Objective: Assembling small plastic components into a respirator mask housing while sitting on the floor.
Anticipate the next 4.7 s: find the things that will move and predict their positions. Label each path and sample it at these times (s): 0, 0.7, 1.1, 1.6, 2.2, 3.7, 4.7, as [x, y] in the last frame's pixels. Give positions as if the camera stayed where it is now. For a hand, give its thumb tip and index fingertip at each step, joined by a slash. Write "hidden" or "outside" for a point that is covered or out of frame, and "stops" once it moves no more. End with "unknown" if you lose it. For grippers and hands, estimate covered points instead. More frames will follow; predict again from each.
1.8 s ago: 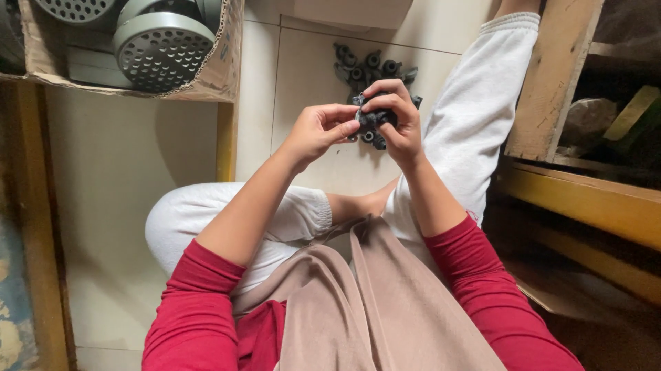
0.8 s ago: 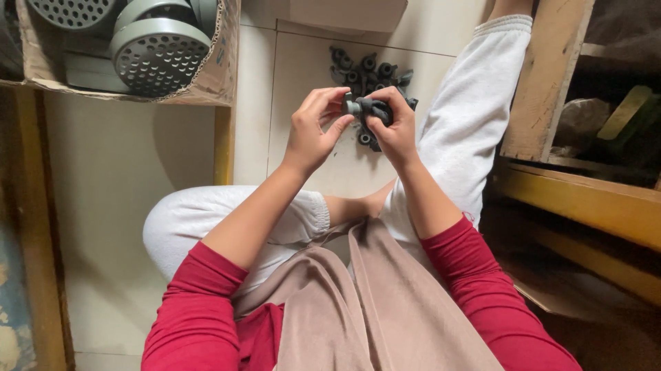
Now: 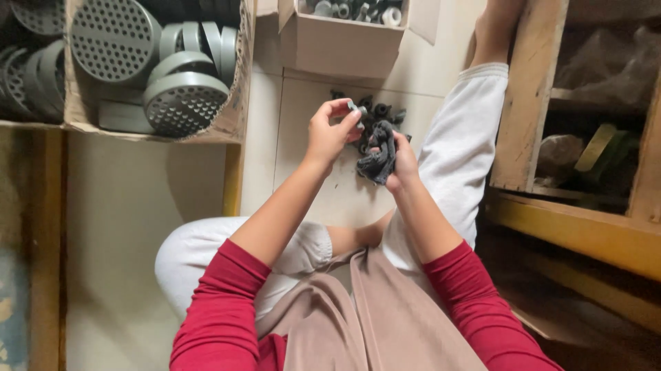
dark gray cloth: [379, 155] [369, 148] [397, 138] [402, 140] [391, 133] [364, 145] [351, 154]
small gray plastic fitting: hidden hidden hidden hidden [367, 153] [349, 144] [342, 150]
left hand: [357, 111]/[350, 101] [361, 31]/outside [362, 169]/[360, 145] [364, 180]/[367, 168] [362, 159]/[363, 144] [341, 147]/[348, 141] [339, 152]/[340, 153]
right hand: [389, 130]/[378, 134] [376, 121]/[366, 121] [400, 124]/[399, 117] [401, 126]/[405, 118] [400, 120]/[394, 109] [371, 133]/[362, 139] [348, 144]/[347, 142]

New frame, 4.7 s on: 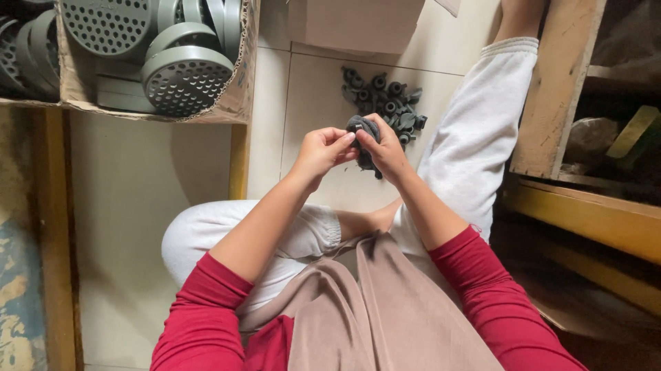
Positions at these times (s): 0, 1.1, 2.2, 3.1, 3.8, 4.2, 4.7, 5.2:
dark gray cloth: [365, 138] [373, 127] [381, 155] [378, 134] [385, 122] [373, 142] [377, 162] [388, 159]
small gray plastic fitting: [355, 134] [350, 130] [362, 135] [353, 135] [350, 132] [357, 131] [367, 134] [371, 135]
left hand: [352, 136]/[353, 137] [352, 140]/[349, 121] [362, 142]/[370, 126] [358, 148]/[354, 126] [351, 123]/[354, 124] [361, 141]/[356, 126] [363, 140]/[366, 135] [367, 136]/[367, 138]
right hand: [362, 127]/[360, 125] [362, 129]/[363, 114] [371, 136]/[371, 133] [363, 140]/[368, 132] [377, 121]/[376, 115] [365, 128]/[361, 128] [369, 129]/[362, 137] [375, 129]/[370, 139]

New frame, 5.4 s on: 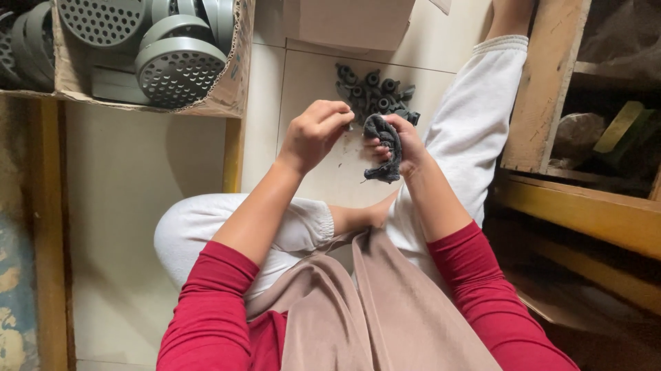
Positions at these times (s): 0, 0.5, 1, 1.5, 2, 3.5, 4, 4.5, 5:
dark gray cloth: [385, 146] [361, 137] [374, 124] [365, 139] [376, 139] [399, 121] [404, 92] [366, 103] [379, 98]
small gray plastic fitting: [349, 123] [341, 124] [350, 121] [350, 122] [365, 113] hidden hidden hidden hidden
small gray plastic fitting: hidden hidden hidden hidden hidden hidden [367, 125] [347, 112] [364, 115]
left hand: [349, 120]/[347, 121] [338, 112]/[338, 112] [350, 128]/[347, 110] [354, 126]/[343, 125] [345, 120]/[339, 120] [363, 150]/[367, 133] [358, 134]/[353, 129] [344, 119]/[340, 118] [357, 126]/[360, 116]
right hand: [381, 115]/[373, 130] [345, 144]/[347, 132] [359, 124]/[363, 117] [349, 132]/[352, 119] [363, 107]/[370, 114] [396, 120]/[401, 109] [395, 98]/[394, 88] [363, 101]/[364, 85] [373, 94]/[375, 95]

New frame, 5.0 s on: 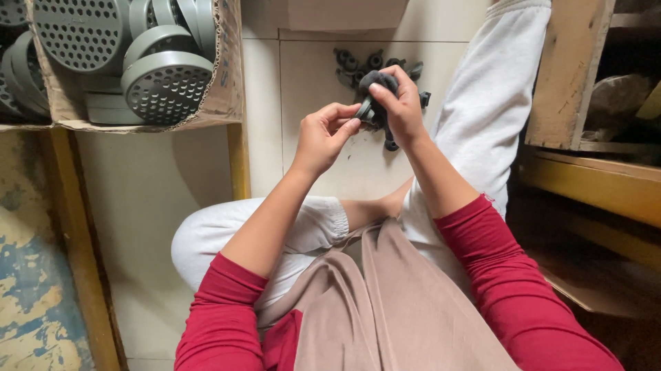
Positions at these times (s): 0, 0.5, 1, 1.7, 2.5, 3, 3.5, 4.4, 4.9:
dark gray cloth: [380, 90] [365, 104] [371, 103] [363, 101] [360, 100] [365, 107] [372, 119] [375, 105] [364, 112]
small gray plastic fitting: [365, 109] [354, 107] [351, 103] [342, 103] [342, 103] [347, 115] [361, 105] [348, 95] [345, 110]
left hand: [359, 123]/[360, 111] [349, 118]/[344, 102] [345, 104]/[338, 90] [350, 109]/[335, 98] [356, 112]/[344, 97] [342, 113]/[355, 108] [358, 120]/[359, 98] [341, 103]/[344, 87] [341, 110]/[346, 108]
right hand: [373, 86]/[375, 86] [361, 92]/[355, 90] [376, 77]/[367, 82] [359, 100]/[358, 90] [353, 98]/[352, 86] [353, 116]/[354, 101] [363, 92]/[367, 98] [365, 97]/[360, 90] [345, 122]/[349, 106]

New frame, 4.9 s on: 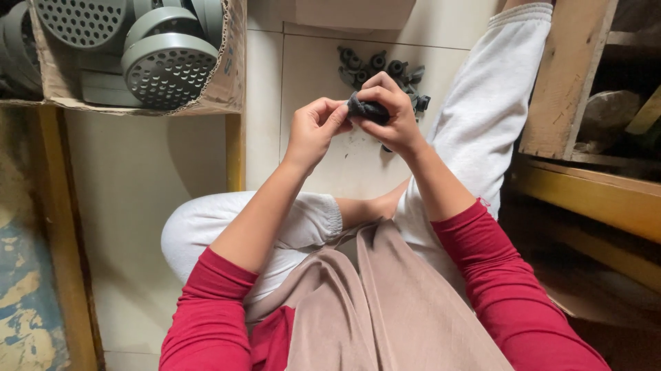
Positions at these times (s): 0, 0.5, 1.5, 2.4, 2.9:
dark gray cloth: [369, 109] [373, 108] [392, 98] [373, 100] [378, 97]
small gray plastic fitting: [349, 106] [353, 95] [356, 94] [344, 91] [353, 96]
left hand: [345, 106]/[350, 104] [347, 103]/[351, 90] [344, 97]/[351, 83] [355, 103]/[345, 80] [349, 101]/[351, 84]
right hand: [349, 118]/[353, 103] [370, 100]/[364, 94] [387, 79]/[383, 76] [362, 96]/[363, 88] [366, 99]/[368, 90]

